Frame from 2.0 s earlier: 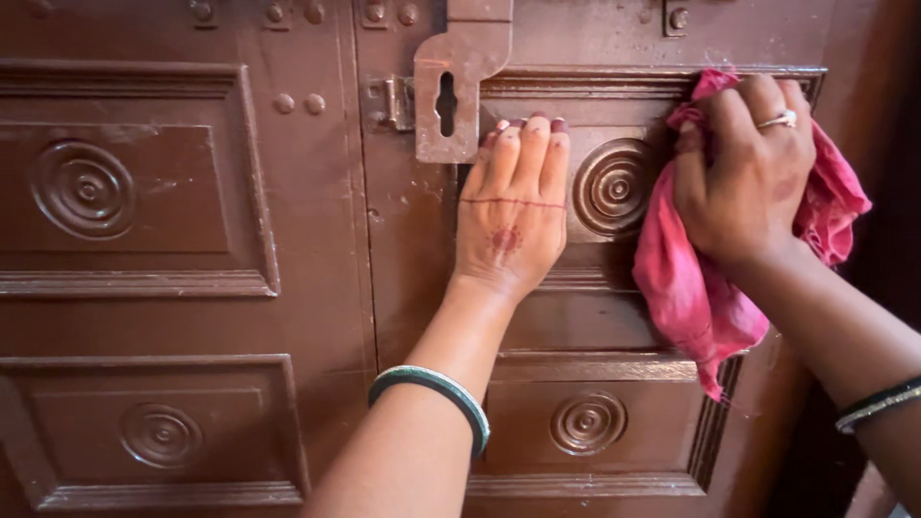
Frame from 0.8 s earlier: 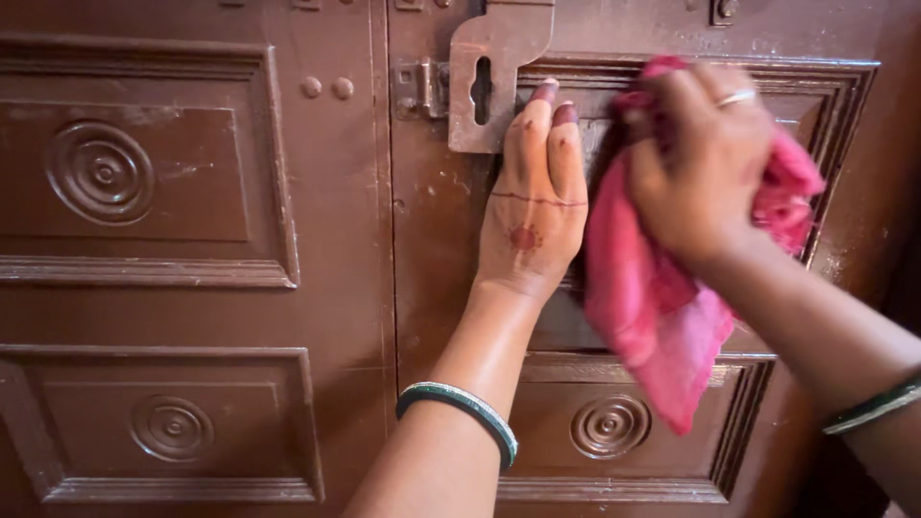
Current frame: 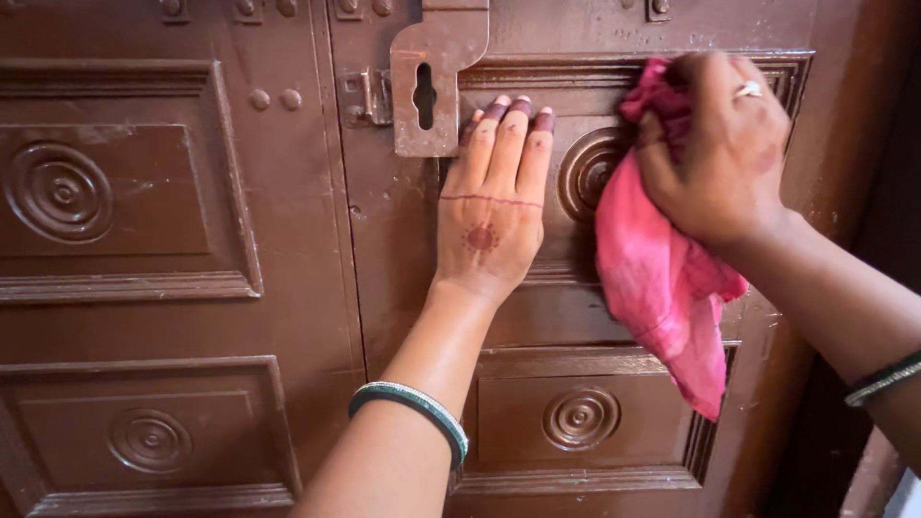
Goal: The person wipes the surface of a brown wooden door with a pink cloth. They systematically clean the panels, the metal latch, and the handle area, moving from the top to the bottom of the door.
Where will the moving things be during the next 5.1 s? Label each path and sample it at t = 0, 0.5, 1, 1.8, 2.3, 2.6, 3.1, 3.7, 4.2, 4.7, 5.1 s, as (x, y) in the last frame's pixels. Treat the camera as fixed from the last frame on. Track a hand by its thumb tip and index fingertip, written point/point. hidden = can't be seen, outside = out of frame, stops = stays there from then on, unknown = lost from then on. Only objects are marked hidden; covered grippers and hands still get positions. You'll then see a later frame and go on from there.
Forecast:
pink cloth: (662, 252) (659, 219) (644, 269) (617, 221) (684, 264) (697, 216) (674, 244) (622, 226) (588, 214) (591, 213) (562, 274)
left hand: (533, 164)/(542, 109) (543, 167)/(548, 106) (567, 179)/(582, 116) (553, 179)/(563, 127) (604, 209)/(606, 170) (753, 252)/(777, 147) (651, 232)/(682, 147) (583, 216)/(590, 121) (553, 207)/(527, 118) (554, 198)/(522, 148) (531, 254)/(519, 193)
right hand: (658, 115)/(685, 83) (713, 135)/(770, 79) (691, 181)/(754, 165) (612, 86)/(636, 76) (649, 197)/(643, 131) (703, 157)/(701, 97) (742, 141)/(773, 98) (704, 159)/(759, 86) (690, 149)/(734, 115) (668, 114)/(695, 87) (544, 205)/(535, 166)

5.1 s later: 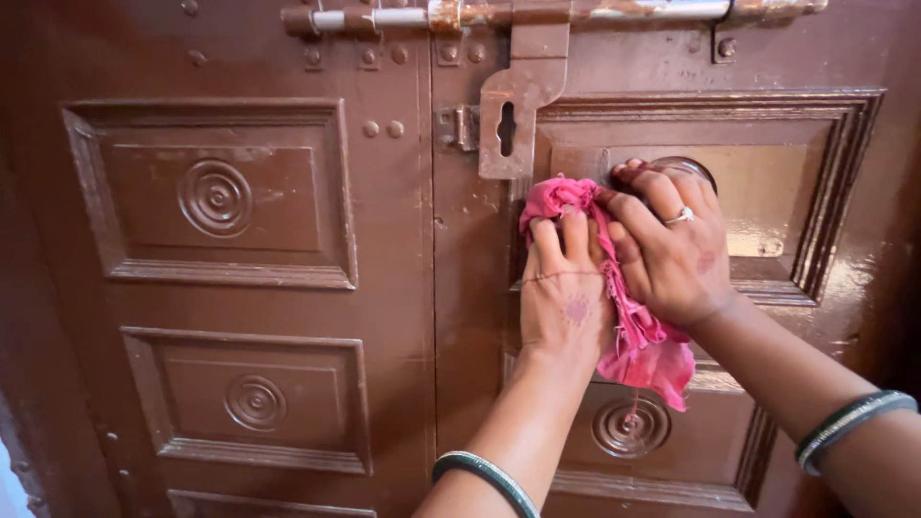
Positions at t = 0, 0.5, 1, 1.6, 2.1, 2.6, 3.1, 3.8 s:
pink cloth: (619, 288) (696, 247) (656, 220) (731, 251) (684, 253) (776, 234) (764, 262) (717, 418)
left hand: (590, 268)/(582, 212) (662, 222)/(679, 180) (645, 235)/(656, 164) (615, 197)/(608, 141) (605, 196)/(605, 157) (676, 262)/(716, 197) (709, 303)/(727, 235) (565, 443)/(571, 396)
right hand: (607, 224)/(601, 189) (743, 193)/(752, 156) (637, 184)/(662, 110) (748, 218)/(794, 188) (630, 252)/(635, 198) (766, 225)/(774, 164) (752, 282)/(761, 238) (683, 443)/(711, 408)

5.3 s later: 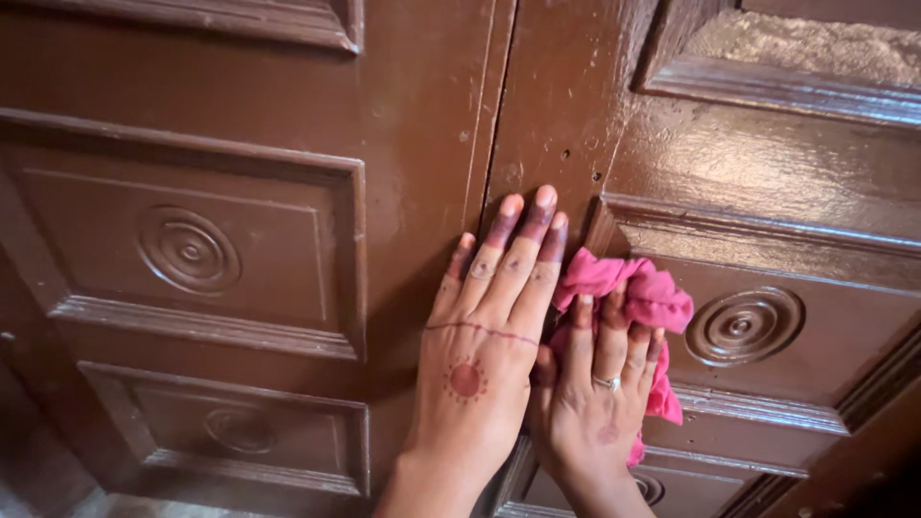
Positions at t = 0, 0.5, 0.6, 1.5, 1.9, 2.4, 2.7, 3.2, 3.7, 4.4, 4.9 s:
pink cloth: (622, 317) (649, 246) (641, 265) (628, 256) (615, 351) (732, 360) (645, 397) (646, 405) (814, 415) (639, 404) (765, 410)
left hand: (530, 313)/(555, 216) (521, 315)/(544, 223) (523, 315)/(541, 223) (514, 325)/(534, 242) (564, 354)/(562, 247) (668, 411)/(709, 347) (606, 399)/(637, 351) (577, 430)/(592, 394) (759, 453)/(756, 437) (559, 431)/(579, 395) (712, 422)/(705, 416)
right hand: (544, 344)/(588, 291) (607, 211)/(663, 138) (592, 225)/(654, 166) (592, 240)/(643, 176) (592, 364)/(600, 304) (679, 380)/(693, 356) (632, 424)/(651, 382) (683, 461)/(693, 395) (839, 455)/(850, 401) (653, 451)/(656, 405) (786, 437)/(803, 404)

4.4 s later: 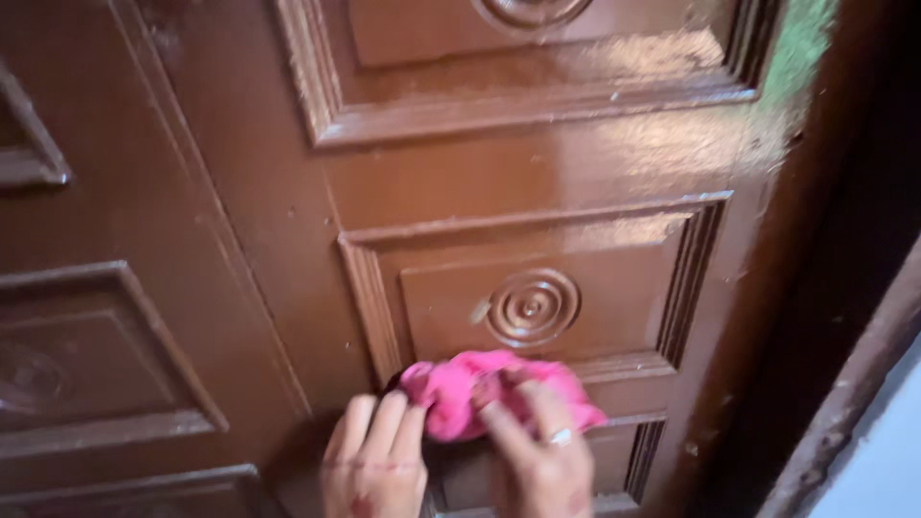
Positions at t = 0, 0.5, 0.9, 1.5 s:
pink cloth: (482, 393) (596, 367) (583, 378) (519, 382)
left hand: (415, 438)/(423, 400) (560, 389)/(554, 386) (541, 418)/(542, 400) (474, 414)/(480, 405)
right hand: (505, 432)/(490, 390) (615, 387)/(615, 355) (604, 401)/(605, 368) (523, 422)/(528, 386)

